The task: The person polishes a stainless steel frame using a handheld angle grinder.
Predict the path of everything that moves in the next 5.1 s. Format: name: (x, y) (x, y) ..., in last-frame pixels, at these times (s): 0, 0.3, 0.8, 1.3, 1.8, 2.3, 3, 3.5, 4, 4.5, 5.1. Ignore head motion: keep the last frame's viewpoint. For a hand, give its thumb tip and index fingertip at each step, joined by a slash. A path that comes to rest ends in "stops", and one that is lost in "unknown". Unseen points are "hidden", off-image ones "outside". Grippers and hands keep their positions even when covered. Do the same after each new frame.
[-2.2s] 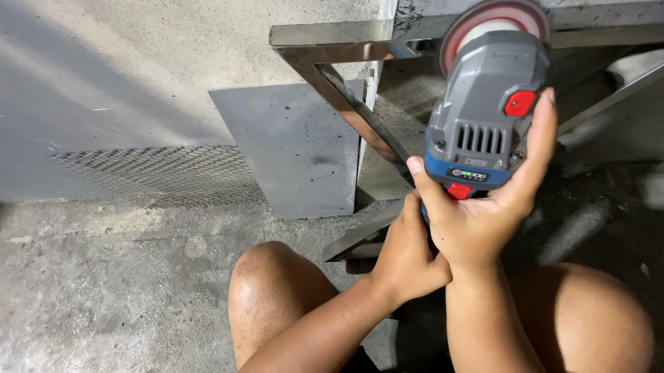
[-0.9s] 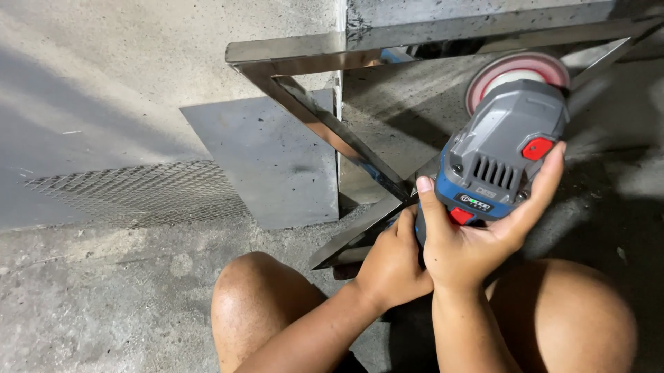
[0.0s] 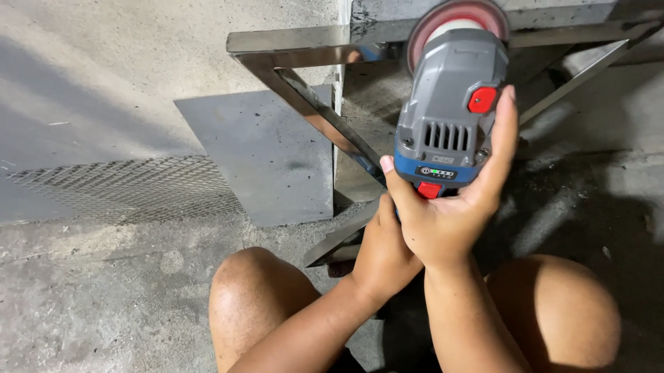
blue and gray angle grinder: (452, 109) (444, 107) (460, 108) (459, 110) (478, 113) (445, 112) (469, 113) (495, 141) (501, 142) (532, 185) (542, 236)
left hand: (434, 238)/(406, 199) (434, 237)/(405, 196) (434, 235)/(408, 187) (438, 239)/(409, 189) (436, 236)/(412, 187) (432, 235)/(405, 190) (435, 235)/(410, 189) (436, 247)/(415, 198) (431, 249)/(414, 206) (460, 284)/(438, 238) (499, 335)/(471, 288)
right hand: (393, 161)/(505, 100) (386, 159)/(496, 99) (400, 158)/(518, 101) (400, 159)/(514, 104) (413, 158)/(536, 108) (387, 163)/(495, 107) (406, 157)/(520, 108) (425, 175)/(552, 143) (432, 175)/(555, 146) (463, 214)/(595, 179) (483, 278)/(505, 245)

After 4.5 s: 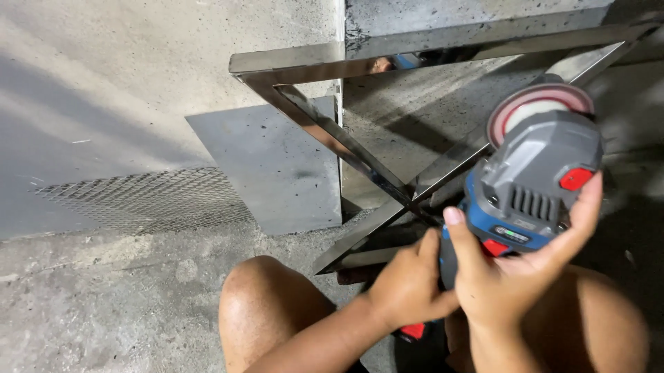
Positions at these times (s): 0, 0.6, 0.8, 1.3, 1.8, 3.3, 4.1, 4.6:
blue and gray angle grinder: (529, 186) (544, 238) (547, 258) (577, 291) (580, 290) (459, 294) (452, 293) (452, 291)
green polishing compound bar: (375, 316) (375, 316) hidden hidden hidden (392, 272) (395, 265) (395, 263)
left hand: (458, 286)/(437, 240) (499, 339)/(471, 291) (485, 345)/(489, 305) (390, 317)/(383, 313) (371, 293)/(368, 285) (391, 297)/(369, 266) (393, 288)/(374, 261) (393, 285)/(374, 256)
right hand: (457, 216)/(589, 180) (482, 281)/(505, 247) (504, 296)/(505, 273) (559, 311)/(551, 277) (566, 315)/(553, 277) (452, 322)/(443, 319) (442, 322)/(438, 315) (443, 322)/(441, 314)

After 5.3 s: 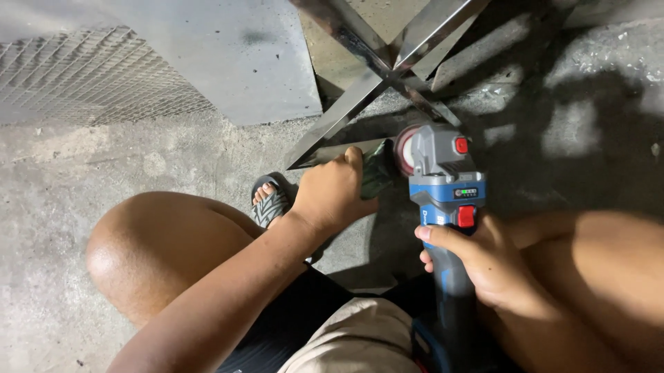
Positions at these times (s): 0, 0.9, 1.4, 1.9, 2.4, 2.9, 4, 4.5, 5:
blue and gray angle grinder: (446, 199) (449, 197) (481, 201) (486, 204) (477, 206) (466, 206) (398, 121) hidden outside
left hand: (384, 203)/(350, 167) (390, 214)/(361, 174) (356, 202)/(343, 179) (355, 177)/(359, 156) (366, 211)/(362, 190) (362, 220)/(357, 223) (307, 202)/(339, 217) (250, 149)/(235, 40) (265, 117)/(283, 50)
right hand: (415, 230)/(424, 238) (420, 227)/(428, 226) (462, 234)/(453, 214) (462, 241)/(454, 214) (454, 244)/(446, 223) (446, 245)/(439, 223) (349, 214)/(348, 161) unknown

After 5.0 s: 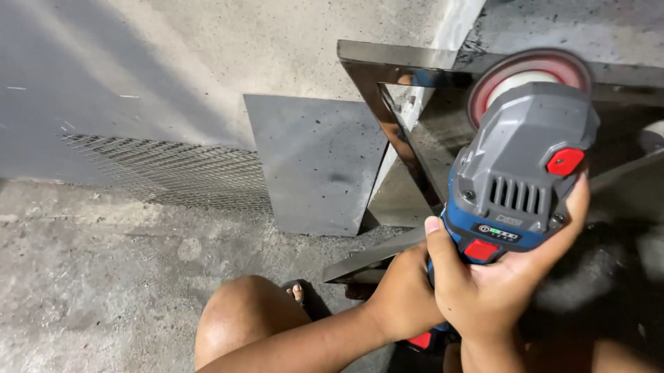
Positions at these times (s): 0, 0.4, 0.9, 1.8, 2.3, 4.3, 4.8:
blue and gray angle grinder: (517, 166) (477, 155) (410, 135) (411, 132) (446, 130) (451, 143) (404, 137)
left hand: (463, 296)/(469, 256) (446, 280)/(446, 244) (438, 274)/(435, 237) (433, 269)/(428, 238) stops
right hand: (439, 227)/(569, 178) (412, 212)/(517, 154) (371, 203)/(450, 123) (367, 198)/(447, 120) (391, 195)/(485, 121) (395, 202)/(479, 138) (367, 203)/(441, 127)

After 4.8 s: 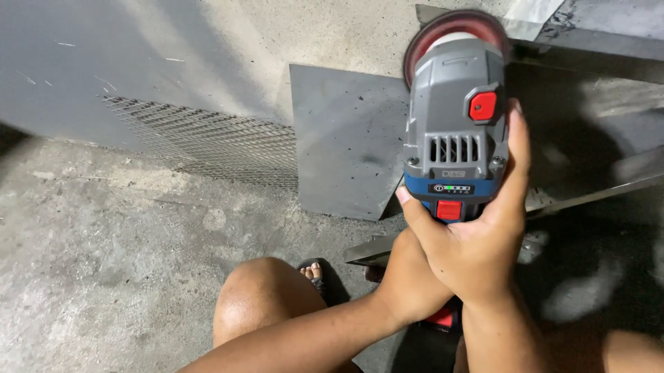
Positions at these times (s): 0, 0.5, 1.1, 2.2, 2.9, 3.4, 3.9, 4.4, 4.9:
blue and gray angle grinder: (454, 126) (493, 139) (457, 128) (529, 155) (564, 161) (622, 171) (583, 153) (610, 160) (546, 146)
left hand: (473, 270)/(464, 236) (477, 277)/(465, 241) (472, 275)/(464, 243) (490, 281)/(479, 252) (495, 290)/(482, 254) (507, 296)/(493, 256) (505, 285)/(498, 250) (510, 283)/(506, 243) (509, 275)/(506, 241)
right hand: (410, 195)/(515, 117) (430, 203)/(541, 134) (412, 197)/(514, 117) (460, 207)/(590, 159) (482, 211)/(628, 171) (587, 231)/outside (483, 208)/outside (512, 206)/outside (479, 207)/(634, 148)

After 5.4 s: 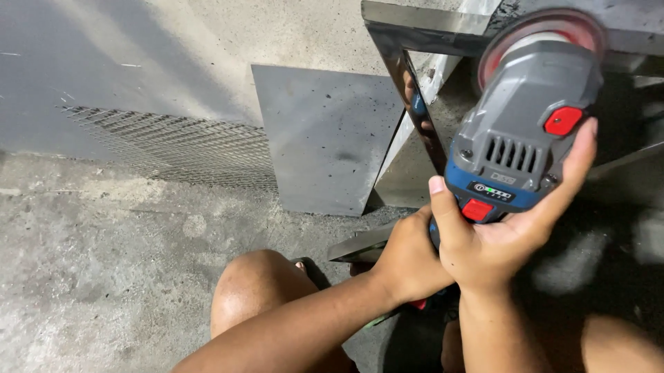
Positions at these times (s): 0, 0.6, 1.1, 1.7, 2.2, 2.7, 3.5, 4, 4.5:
blue and gray angle grinder: (522, 126) (458, 110) (437, 119) (412, 133) (526, 142) (489, 126) (450, 131) (554, 144) (545, 141)
left hand: (463, 257)/(457, 222) (447, 244)/(441, 217) (444, 248)/(441, 218) (448, 255)/(447, 215) (455, 263)/(441, 228) (457, 254)/(450, 216) (458, 257)/(453, 233) (472, 267)/(458, 228) (471, 265)/(459, 230)
right hand: (442, 181)/(584, 137) (401, 178)/(515, 102) (388, 184)/(488, 108) (380, 196)/(458, 116) (440, 190)/(580, 148) (422, 184)/(545, 134) (402, 192)/(503, 120) (466, 185)/(614, 155) (460, 188)/(607, 155)

